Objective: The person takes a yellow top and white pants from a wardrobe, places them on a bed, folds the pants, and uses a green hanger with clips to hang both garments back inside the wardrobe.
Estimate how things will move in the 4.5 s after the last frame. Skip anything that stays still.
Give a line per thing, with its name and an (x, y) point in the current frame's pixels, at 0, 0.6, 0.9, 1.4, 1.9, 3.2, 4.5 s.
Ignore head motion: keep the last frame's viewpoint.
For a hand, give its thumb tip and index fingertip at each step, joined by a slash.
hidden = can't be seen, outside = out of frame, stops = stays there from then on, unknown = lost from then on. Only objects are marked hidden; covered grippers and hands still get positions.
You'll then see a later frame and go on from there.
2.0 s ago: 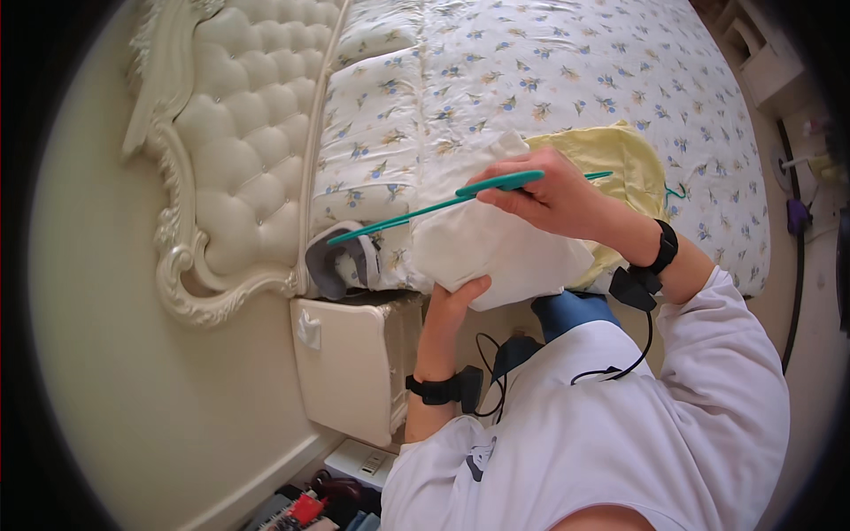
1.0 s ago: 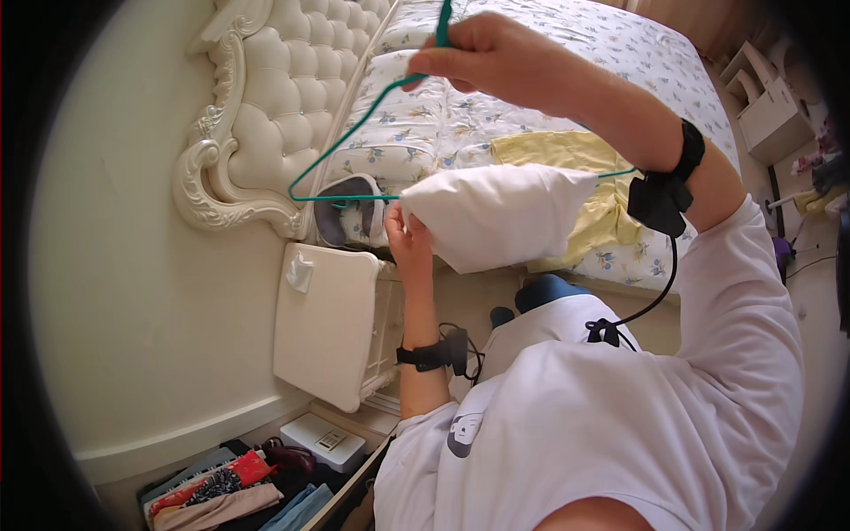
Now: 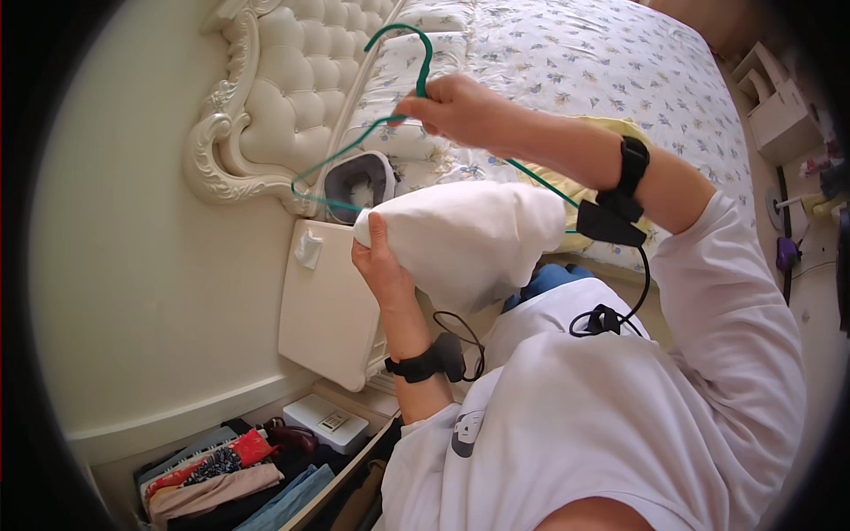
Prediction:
green hanger: (418, 113) (419, 121) (417, 96) (400, 120) (237, 386) outside hidden
white pants: (465, 239) (490, 213) (499, 194) (466, 242) (319, 446) (222, 514) outside
left hand: (374, 215)/(378, 208) (408, 216)/(393, 206) (429, 206)/(409, 199) (374, 244)/(377, 234) (279, 440)/(280, 430) outside outside
right hand: (384, 98)/(397, 115) (400, 124)/(410, 137) (416, 90)/(438, 103) (455, 164)/(451, 174) (303, 428)/(320, 434) (157, 479)/(171, 488) outside

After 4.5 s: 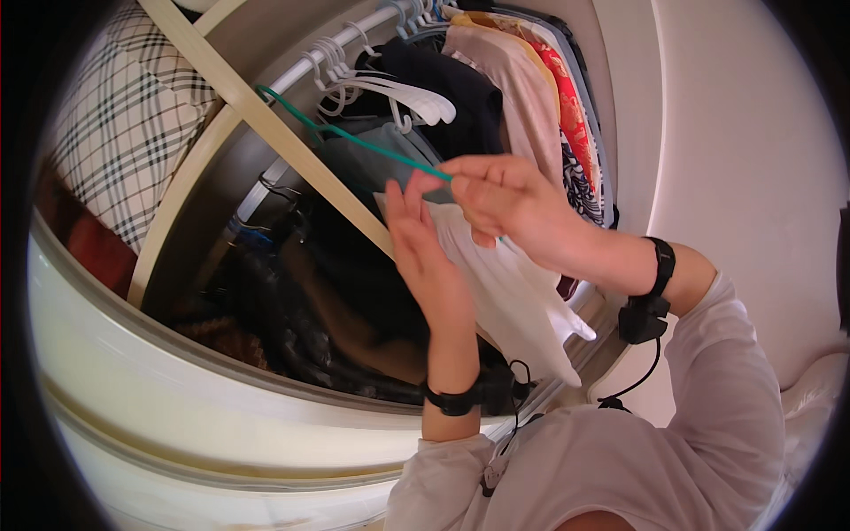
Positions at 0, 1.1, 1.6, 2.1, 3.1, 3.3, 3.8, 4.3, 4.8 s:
green hanger: (332, 130) (365, 113) (380, 104) (349, 114) (330, 108) (331, 117) (327, 120) (338, 107) (349, 102)
white pants: (511, 299) (499, 238) (436, 201) (413, 207) (406, 206) (401, 215) (436, 211) (435, 213) (417, 202)
blue jeans: (385, 159) (456, 133) (422, 145) stops
left hand: (420, 218)/(396, 188) (368, 108)/(366, 104) (461, 155)/(452, 140) (452, 180)/(440, 165) (441, 176)/(450, 170) (425, 191)/(421, 173) (396, 195)/(413, 172) (403, 176)/(410, 171) (409, 153)/(410, 151)
right hand: (454, 191)/(440, 206) (441, 149)/(430, 143) (458, 215)/(444, 224) (446, 206)/(432, 214) (461, 162)/(449, 155) (425, 149)/(421, 174) (382, 144)/(369, 154) (405, 138)/(378, 123) (414, 149)/(385, 121)

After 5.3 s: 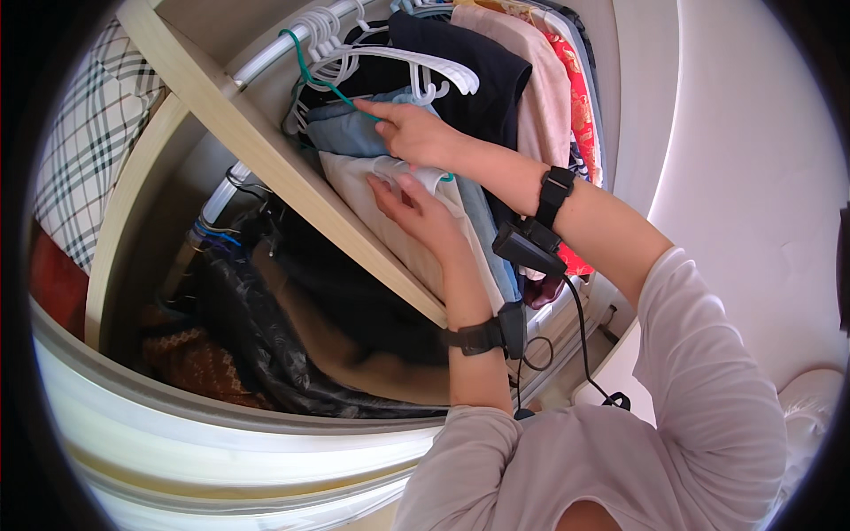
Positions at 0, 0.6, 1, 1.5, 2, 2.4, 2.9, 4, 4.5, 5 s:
green hanger: (313, 82) (337, 84) (337, 84) (337, 84) (337, 84) (337, 84) (337, 84) (337, 84) (337, 84) (300, 117)
white pants: (398, 219) (463, 203) (463, 203) (463, 203) (463, 203) (463, 203) (463, 203) (463, 203) (463, 203) (387, 236)
yellow top: hidden hidden outside outside outside outside outside (568, 451) (642, 354) (621, 264)
green hanger: hidden hidden hidden outside outside outside hidden (588, 499) (729, 233) (625, 113)
white plastic hanger: hidden hidden hidden hidden hidden hidden hidden hidden (407, 41) (330, 114)
blue jeans: (352, 130) (352, 130) (352, 130) (352, 130) (352, 130) (352, 130) (352, 130) (352, 130) (352, 130) (412, 161)
left hand: (394, 181)/(375, 177) (616, 267)/(597, 235) (732, 460)/(741, 450) outside unknown
right hand: (385, 139)/(357, 109) (600, 275)/(589, 250) (738, 445)/(734, 440) outside outside outside unknown

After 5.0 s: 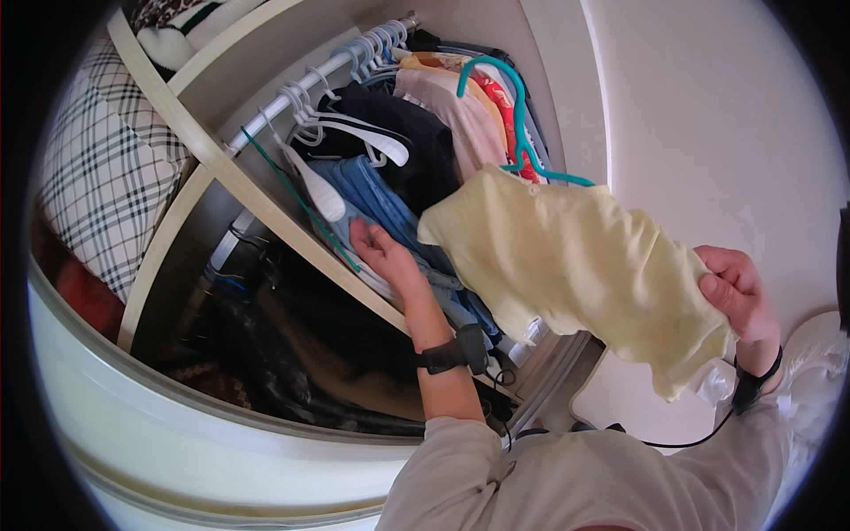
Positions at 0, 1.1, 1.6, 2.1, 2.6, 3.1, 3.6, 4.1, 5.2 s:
yellow top: (578, 272) (587, 279) (581, 266) (576, 245) (584, 263) (594, 266) (591, 280) (575, 276) (515, 219)
green hanger: (523, 146) (524, 135) (528, 121) (533, 74) (542, 109) (555, 122) (544, 147) (514, 141) (384, 114)
white plastic hanger: (313, 183) (327, 169) stops
white plastic hanger: (368, 137) (368, 137) (343, 159) (367, 136) (367, 136) (367, 136) (367, 136) (379, 132) (342, 169)
white plastic hanger: (365, 125) (365, 125) (365, 125) (382, 125) (387, 122) (391, 117) (396, 114) (378, 121) (378, 121)
blue jeans: (379, 212) (379, 202) (392, 232) (398, 202) (398, 202) (398, 202) (398, 202) (380, 195) (372, 239)
dark navy garment: (412, 143) (403, 126) (407, 134) (408, 120) (409, 122) (418, 117) (420, 115) (419, 139) (419, 139)
left hand: (368, 228)/(356, 219) (452, 150)/(426, 140) (393, 189)/(373, 184) (399, 144)/(373, 145) (406, 142)/(372, 141) (437, 145)/(418, 139) (438, 146)/(410, 133) (396, 165)/(391, 160) (367, 187)/(361, 191)
right hand: (703, 279)/(670, 274) (675, 220)/(649, 224) (684, 212)/(655, 212) (680, 185)/(652, 182) (707, 202)/(680, 200) (698, 206)/(675, 206) (694, 211)/(672, 214) (664, 192)/(644, 196) (505, 137)/(488, 145)

